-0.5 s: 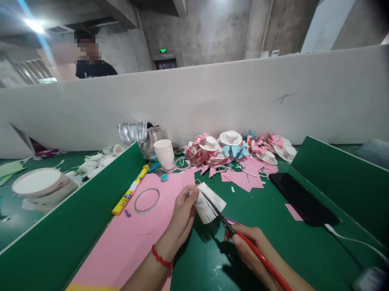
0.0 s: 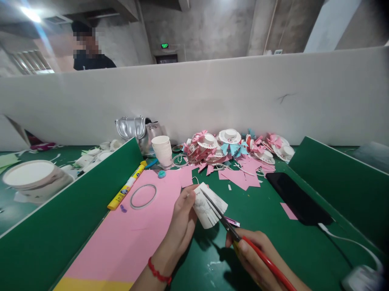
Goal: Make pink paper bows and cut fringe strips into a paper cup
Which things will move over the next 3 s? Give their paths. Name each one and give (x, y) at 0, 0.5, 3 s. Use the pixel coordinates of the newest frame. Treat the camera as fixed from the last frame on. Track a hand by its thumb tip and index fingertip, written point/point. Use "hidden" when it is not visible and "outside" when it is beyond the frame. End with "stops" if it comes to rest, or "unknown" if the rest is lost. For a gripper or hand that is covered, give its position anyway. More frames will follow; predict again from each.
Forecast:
white fringed paper cup: (209, 206) (200, 202) (196, 199)
left hand: (195, 190)/(201, 186) (186, 187)/(189, 185) (184, 186)/(187, 184)
right hand: (237, 248)/(224, 241) (253, 271)/(220, 248) (245, 277)/(223, 240)

